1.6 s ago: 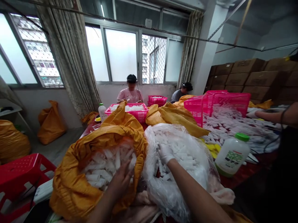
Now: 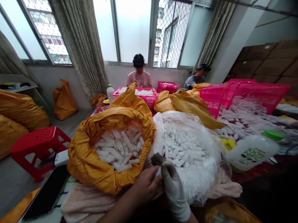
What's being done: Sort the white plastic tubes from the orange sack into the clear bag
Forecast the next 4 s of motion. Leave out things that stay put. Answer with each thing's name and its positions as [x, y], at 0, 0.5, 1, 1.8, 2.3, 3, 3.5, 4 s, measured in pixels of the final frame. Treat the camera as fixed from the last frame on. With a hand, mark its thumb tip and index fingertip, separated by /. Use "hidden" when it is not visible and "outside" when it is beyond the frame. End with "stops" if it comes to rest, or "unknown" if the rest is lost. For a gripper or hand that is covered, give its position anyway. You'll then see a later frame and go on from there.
white plastic tube: hidden hidden [142, 160] [154, 173] [155, 175] hidden hidden hidden
white plastic tube: hidden hidden hidden hidden hidden [138, 146] [146, 169] [158, 182]
left hand: [163, 176]/[169, 172] [123, 139]/[124, 140] [147, 161]/[146, 157] [156, 177]/[156, 184] [158, 178]/[158, 177] [135, 152]/[135, 144] [146, 176]/[147, 165] [156, 188]/[162, 180]
right hand: [165, 166]/[160, 162] [213, 178]/[206, 172] [165, 147]/[164, 147] [162, 162]/[156, 166] [159, 165]/[154, 167] [202, 176]/[199, 169] [168, 153]/[164, 153] [160, 168]/[164, 177]

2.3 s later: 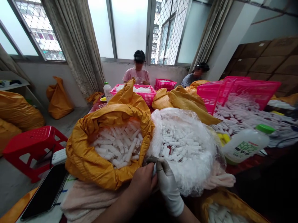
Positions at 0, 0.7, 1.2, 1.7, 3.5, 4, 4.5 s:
white plastic tube: hidden [137, 142] [145, 165] [156, 176] hidden hidden hidden
left hand: [157, 173]/[157, 171] [133, 148]/[133, 141] [145, 171]/[146, 161] [155, 182]/[160, 174] unknown
right hand: [157, 160]/[153, 162] [199, 169]/[196, 163] [167, 148]/[162, 148] [159, 163]/[163, 171] unknown

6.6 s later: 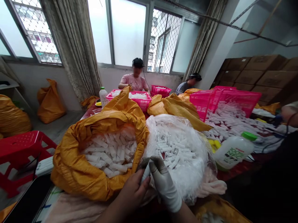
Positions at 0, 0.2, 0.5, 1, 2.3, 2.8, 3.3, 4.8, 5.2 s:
white plastic tube: [146, 173] [149, 175] [151, 181] [161, 181] hidden hidden hidden hidden hidden
white plastic tube: hidden hidden hidden hidden [129, 167] [150, 172] [150, 184] hidden hidden
left hand: [151, 177]/[151, 178] [148, 178]/[152, 186] [152, 185]/[153, 196] [163, 185]/[164, 189] [133, 169]/[137, 163] [149, 179]/[153, 169] [150, 191]/[157, 184] [116, 153]/[117, 152] [132, 174]/[132, 164]
right hand: [152, 162]/[150, 161] [155, 165]/[149, 166] [154, 179]/[145, 175] [168, 173]/[159, 171] unknown

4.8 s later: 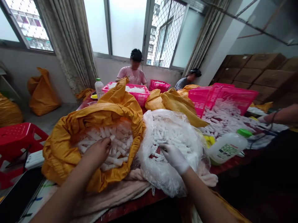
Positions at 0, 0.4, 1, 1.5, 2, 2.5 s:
white plastic tube: hidden [126, 164] [141, 172] [141, 171] hidden hidden
left hand: [112, 146]/[112, 146] [126, 168]/[128, 157] [139, 178]/[146, 180] [142, 176]/[144, 176] [108, 157]/[116, 153] [129, 164]/[131, 155]
right hand: [162, 150]/[160, 150] [152, 146]/[153, 141] [149, 162]/[144, 165] [145, 163]/[141, 162] unknown

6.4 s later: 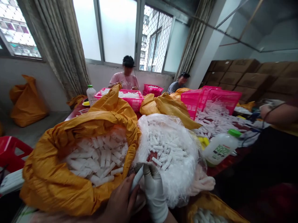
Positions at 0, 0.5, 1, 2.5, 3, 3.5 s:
white plastic tube: [137, 178] [139, 175] [138, 180] [139, 191] hidden hidden
left hand: [137, 187]/[138, 175] [139, 182]/[141, 172] [140, 184]/[141, 187] [145, 195]/[148, 186] unknown
right hand: [146, 163]/[141, 165] [148, 161]/[145, 157] [149, 170]/[141, 169] [147, 180]/[149, 174] [209, 202]/[209, 197] [149, 150]/[149, 148]

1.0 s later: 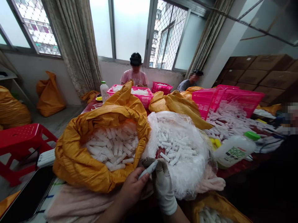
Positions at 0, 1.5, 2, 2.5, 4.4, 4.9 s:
white plastic tube: [149, 170] [150, 180] hidden hidden hidden hidden
left hand: [151, 173]/[151, 176] [155, 184]/[157, 177] unknown
right hand: [159, 163]/[151, 161] [157, 171]/[159, 167] [218, 200]/[218, 196] [159, 145]/[159, 143] [164, 171]/[166, 166] unknown

